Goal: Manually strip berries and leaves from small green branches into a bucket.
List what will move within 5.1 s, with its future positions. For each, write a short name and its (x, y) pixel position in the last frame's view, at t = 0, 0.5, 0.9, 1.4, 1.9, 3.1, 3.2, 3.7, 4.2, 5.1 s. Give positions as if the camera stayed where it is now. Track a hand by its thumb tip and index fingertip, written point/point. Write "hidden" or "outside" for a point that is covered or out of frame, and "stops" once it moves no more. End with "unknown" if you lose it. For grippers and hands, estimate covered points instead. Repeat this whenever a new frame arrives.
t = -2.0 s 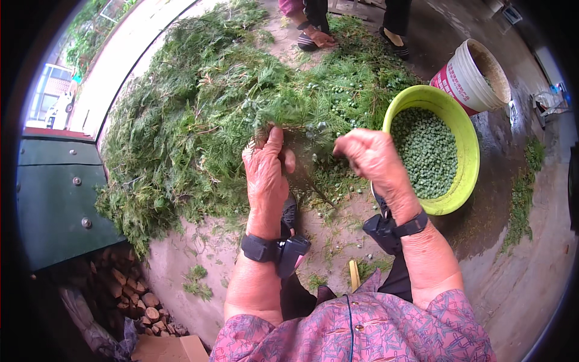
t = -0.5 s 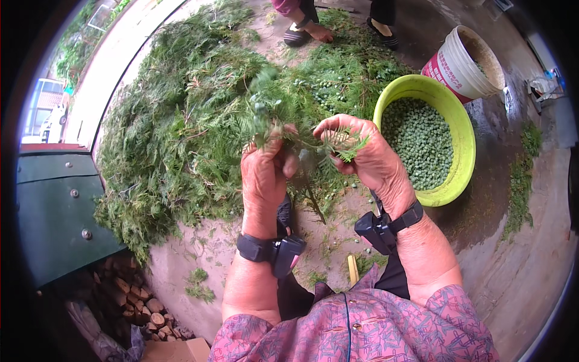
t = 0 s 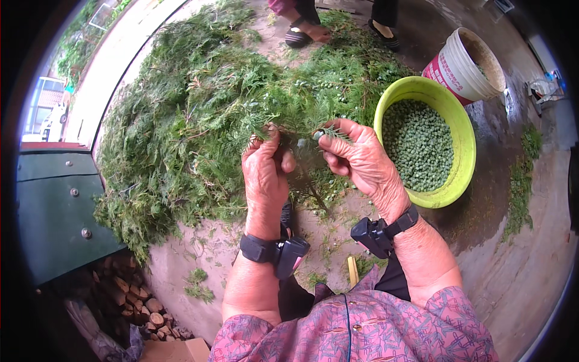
green cypress branch: (288, 140) (281, 132) (289, 137) (288, 133) (300, 138) (310, 145) (310, 145) (316, 146) (313, 146) (300, 151)
handful of green berries: hidden (358, 134) (340, 144) (340, 153) (365, 140) (358, 134) (359, 134) (347, 131) (360, 132) (354, 132)
left hand: (273, 128)/(275, 136) (263, 128)/(265, 136) (283, 128)/(286, 132) (290, 134)/(297, 140) (294, 134)/(307, 137) (327, 155)/(329, 137) (327, 155)/(328, 137) (334, 167)/(337, 149) (332, 165)/(337, 153) (322, 170)/(322, 155)
right hand: (323, 138)/(318, 128) (363, 115)/(354, 114) (318, 150)/(320, 133) (336, 130)/(329, 139) (357, 108)/(352, 112) (358, 110)/(347, 118) (361, 108)/(349, 116) (329, 132)/(331, 118) (367, 108)/(359, 117) (343, 141)/(331, 124)

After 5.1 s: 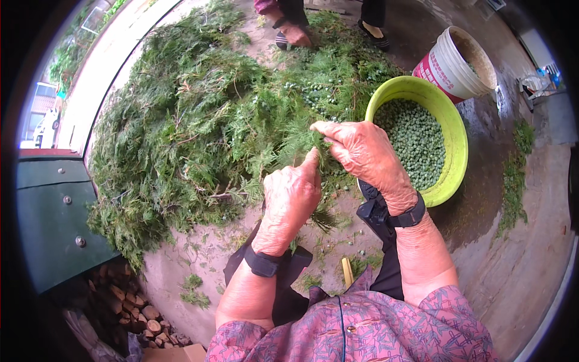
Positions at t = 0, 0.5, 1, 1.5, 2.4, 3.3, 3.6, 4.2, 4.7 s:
green cypress branch: (291, 154) (288, 144) (288, 145) (283, 145) (289, 149) (282, 134) (299, 158) (297, 155) (286, 152)
handful of green berries: (345, 133) (341, 133) (353, 139) (372, 130) hidden hidden (333, 160) (335, 155) (337, 150)
left hand: (313, 173)/(313, 158) (304, 170)/(313, 140) (304, 170)/(317, 138) (296, 166)/(306, 134) (291, 147)/(294, 130) (295, 151)/(294, 143) (303, 152)/(301, 140) (303, 153)/(303, 150) (289, 143)/(284, 138)
right hand: (334, 143)/(322, 126) (325, 132)/(327, 122) (345, 111)/(336, 115) (373, 97)/(364, 109) (338, 120)/(329, 113) (324, 122)/(320, 131) (319, 131)/(316, 139) (311, 139)/(320, 137) (328, 121)/(319, 122)

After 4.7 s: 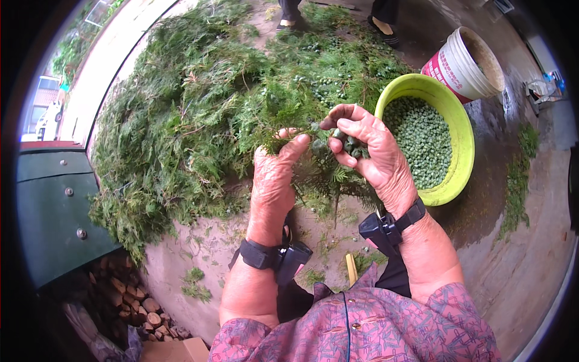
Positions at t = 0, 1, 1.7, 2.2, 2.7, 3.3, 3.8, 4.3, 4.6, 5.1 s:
green cypress branch: (297, 145) (290, 140) (296, 139) (292, 165) (288, 249) (316, 324) (332, 309) (365, 265) (347, 255) (316, 284)
handful of green berries: (350, 145) (343, 155) (354, 152) (362, 230) (419, 174) hidden hidden hidden hidden hidden
left hand: (301, 136)/(295, 131) (301, 131)/(297, 129) (310, 142)/(311, 144) (265, 166)/(262, 161) (242, 253)/(243, 250) (229, 326)/(238, 318) (254, 311)/(268, 304) (301, 270)/(292, 254) (309, 251)/(306, 242) (302, 266)/(299, 262)
right hand: (343, 114)/(332, 115) (324, 134)/(320, 128) (350, 126)/(342, 127) (356, 214)/(355, 214) (434, 188)/(416, 173) (378, 296)/(380, 272) (345, 318)/(337, 292) (376, 284)/(374, 280) (372, 285)/(365, 279) (365, 271)/(360, 264)

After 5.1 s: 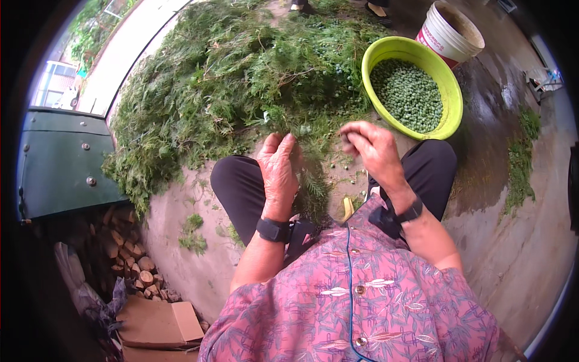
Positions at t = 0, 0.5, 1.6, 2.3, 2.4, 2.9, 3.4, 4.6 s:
green cypress branch: (303, 163) (317, 178) (330, 176) (328, 179) (329, 178) (332, 176) (336, 179) (340, 181)
left hand: (289, 137)/(287, 135) (306, 150)/(303, 147) (323, 156)/(314, 150) (326, 156)/(321, 152) (329, 158)/(322, 156) (334, 164)/(329, 149) (336, 161)/(334, 162) (341, 162)/(340, 165)
right hand: (347, 139)/(342, 132) (329, 153)/(329, 143) (360, 134)/(359, 134) (334, 154)/(334, 149) (337, 151)/(336, 148) (376, 124)/(369, 123) (345, 148)/(340, 130) (344, 150)/(344, 144)

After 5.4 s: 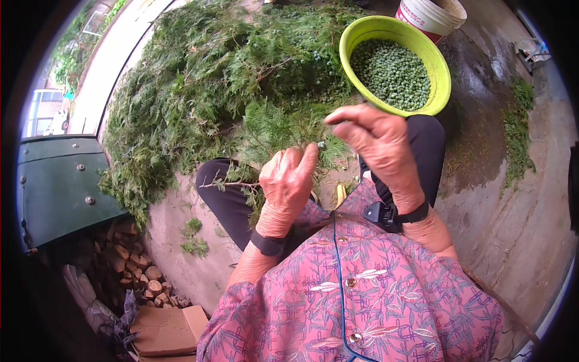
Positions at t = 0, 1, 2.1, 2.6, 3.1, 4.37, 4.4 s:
green cypress branch: (276, 149) (282, 141) (279, 140) (303, 127) (283, 129) (278, 147) (278, 147)
left hand: (304, 163)/(312, 146) (270, 151)/(268, 136) (220, 137)/(222, 131) (255, 141)/(245, 131) (322, 129)/(303, 114) (256, 128)/(263, 146) (252, 127)/(259, 147)
right hand: (339, 127)/(332, 117) (354, 148)/(351, 146) (324, 142)/(318, 141) (318, 140)/(321, 146) (321, 154)/(320, 145) (347, 122)/(345, 123) (342, 132)/(341, 133)

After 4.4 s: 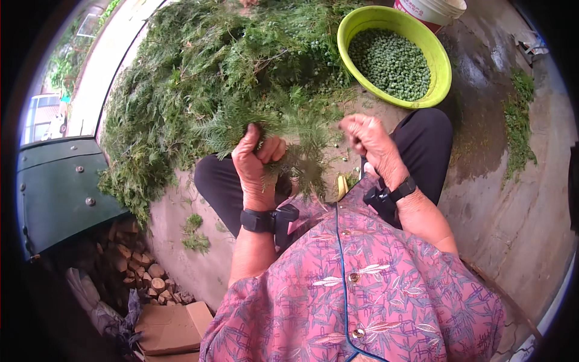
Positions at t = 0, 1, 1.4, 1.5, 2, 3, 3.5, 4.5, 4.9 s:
green cypress branch: (276, 140) (298, 128) (313, 117) (315, 117) (298, 114) (292, 110) (287, 102) (279, 99) (291, 92)
left hand: (248, 121)/(256, 141) (240, 124)/(255, 117) (289, 136)/(303, 139) (305, 144)/(314, 150) (291, 148)/(287, 151) (287, 144)/(284, 151) (276, 137)/(280, 144) (298, 144)/(297, 138) (298, 139)/(299, 144)
right hand: (341, 123)/(340, 125) (330, 129)/(336, 136) (340, 116)/(345, 123) (340, 115)/(343, 120) (372, 92)/(361, 93) (372, 106)/(374, 113) (340, 139)/(347, 154) (352, 105)/(347, 98) (328, 122)/(332, 122)

